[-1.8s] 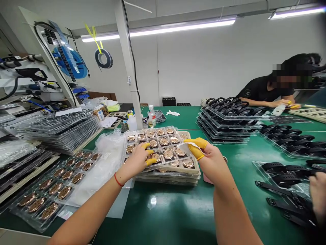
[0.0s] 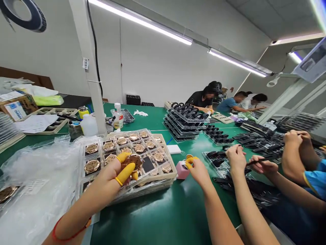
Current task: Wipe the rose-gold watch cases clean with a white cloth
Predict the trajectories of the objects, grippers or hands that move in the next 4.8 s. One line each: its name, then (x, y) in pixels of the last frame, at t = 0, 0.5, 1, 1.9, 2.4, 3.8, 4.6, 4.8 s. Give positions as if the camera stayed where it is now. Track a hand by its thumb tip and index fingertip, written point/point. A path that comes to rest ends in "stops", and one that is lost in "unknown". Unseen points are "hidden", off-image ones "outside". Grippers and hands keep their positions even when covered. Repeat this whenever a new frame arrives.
white cloth: (186, 164) (157, 168) (145, 164) (151, 172) (147, 170) (162, 182) (158, 170) (161, 166)
rose-gold watch case: (133, 163) (141, 168) (149, 173) (143, 168) (144, 176) (150, 176) (152, 175) (150, 173)
left hand: (135, 163)/(135, 160) (146, 174)/(147, 176) (144, 175)/(148, 182) (140, 172)/(140, 180) (155, 184)/(154, 166) (154, 174)/(154, 181) (144, 176)/(146, 177) (145, 177)/(144, 183)
right hand: (187, 164)/(185, 165) (165, 163)/(162, 160) (146, 160)/(142, 163) (148, 166)/(142, 171) (146, 166)/(142, 174) (157, 175)/(158, 181) (149, 165)/(147, 168) (152, 169)/(146, 166)

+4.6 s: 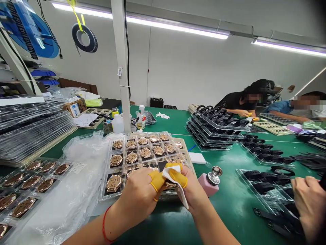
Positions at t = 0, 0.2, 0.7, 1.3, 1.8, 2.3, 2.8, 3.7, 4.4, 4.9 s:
white cloth: (176, 179) (180, 176) (170, 177) (164, 183) (169, 179) (171, 188) (174, 203) (172, 195) (179, 189) (177, 190)
rose-gold watch case: (169, 183) (167, 180) (164, 173) (164, 172) (164, 173) (162, 181) (167, 189) (164, 183) (157, 183) (166, 180)
left hand: (161, 181)/(163, 183) (161, 182)/(161, 189) (160, 177)/(163, 171) (161, 177)/(160, 174) (162, 179)/(164, 174) (158, 175)/(163, 174) (159, 187)/(167, 184) (166, 183)/(169, 167) (160, 180)/(163, 168) (161, 197)/(168, 186)
right hand: (167, 170)/(165, 173) (169, 176)/(164, 171) (169, 169)/(161, 169) (161, 181)/(160, 166) (164, 175)/(161, 163) (168, 177)/(163, 178) (166, 203)/(165, 191) (178, 188)/(166, 186) (179, 179)/(177, 172) (168, 179)/(162, 177)

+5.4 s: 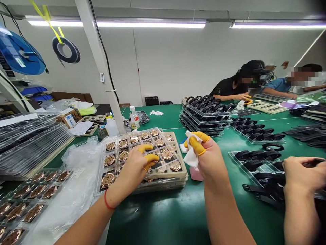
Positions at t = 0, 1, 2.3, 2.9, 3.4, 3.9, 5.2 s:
white cloth: (192, 151) (203, 146) (150, 168) (159, 168) (153, 163) (154, 166) (154, 182)
rose-gold watch case: (168, 154) (168, 156) hidden (149, 162) (147, 161) (146, 160) (142, 177)
left hand: (151, 161)/(158, 159) (168, 158)/(165, 155) (140, 165)/(141, 176) (148, 167)/(152, 166) (148, 167)/(147, 176) (143, 166)/(145, 159) (139, 171)/(146, 169)
right hand: (187, 138)/(184, 136) (204, 142)/(197, 141) (143, 169)/(147, 160) (150, 167)/(146, 159) (145, 159)/(152, 159) (149, 164)/(149, 156) (148, 181)/(141, 176)

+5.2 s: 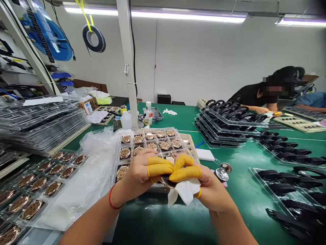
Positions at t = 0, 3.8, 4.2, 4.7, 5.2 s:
white cloth: (184, 191) (180, 196) (183, 216) (187, 188) (180, 182)
rose-gold watch case: (169, 180) (174, 187) (167, 205) (174, 176) (170, 174)
left hand: (166, 174)/(173, 173) (167, 182)/(167, 182) (167, 195)/(174, 195) (174, 180)/(180, 172) (168, 174)/(172, 170)
right hand: (175, 186)/(171, 181) (168, 192)/(170, 178) (167, 212)/(164, 206) (178, 178)/(171, 170) (176, 177)/(169, 167)

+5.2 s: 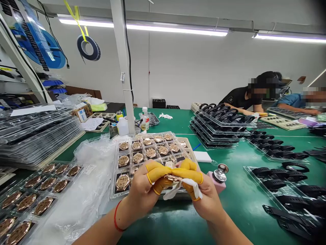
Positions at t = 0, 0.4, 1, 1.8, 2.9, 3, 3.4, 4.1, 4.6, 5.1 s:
white cloth: (182, 186) (188, 194) (187, 179) (260, 160) (240, 159) (233, 158) (213, 188) (190, 171) (199, 176) (199, 173)
rose-gold watch case: (172, 179) (176, 178) (173, 173) (165, 162) (192, 168) (192, 168) hidden hidden hidden hidden
rose-gold watch case: (138, 158) (138, 158) (138, 158) (138, 158) (138, 156) (138, 156) (181, 169) (185, 172) (184, 170) (180, 166)
left hand: (171, 179)/(174, 175) (171, 179)/(175, 172) (175, 175)/(178, 170) (169, 165)/(169, 154) (140, 158)/(141, 154) (139, 159)/(140, 156) (183, 171)/(177, 169) (185, 173)/(187, 173) (186, 176)/(187, 187) (178, 170)/(180, 165)
right hand: (178, 182)/(171, 172) (181, 182)/(178, 172) (181, 165)/(168, 164) (257, 146)/(246, 148) (235, 148)/(235, 146) (229, 146)/(228, 144) (203, 178)/(202, 175) (183, 164)/(179, 161) (182, 172)/(182, 168) (185, 169)/(179, 168)

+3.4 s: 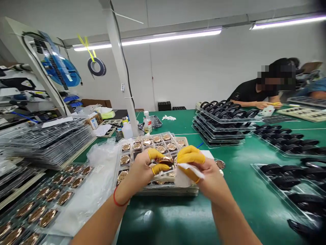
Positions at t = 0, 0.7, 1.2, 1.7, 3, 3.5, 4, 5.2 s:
white cloth: (186, 174) (178, 165) (178, 167) (179, 164) (169, 165) (169, 157) (172, 156) (170, 159)
rose-gold watch case: (166, 162) (171, 163) (165, 160) (163, 158) (154, 161) (163, 158) (166, 156) (160, 156)
left hand: (168, 163)/(164, 163) (170, 166)/(174, 167) (170, 168)/(172, 178) (165, 163)/(169, 160) (158, 168)/(165, 164) unknown
right hand: (178, 166)/(178, 164) (173, 159)/(169, 157) (165, 163)/(165, 160) (168, 161)/(163, 161) (160, 158)/(159, 156) (159, 153)/(160, 156) (164, 154)/(161, 156) (168, 160)/(161, 153)

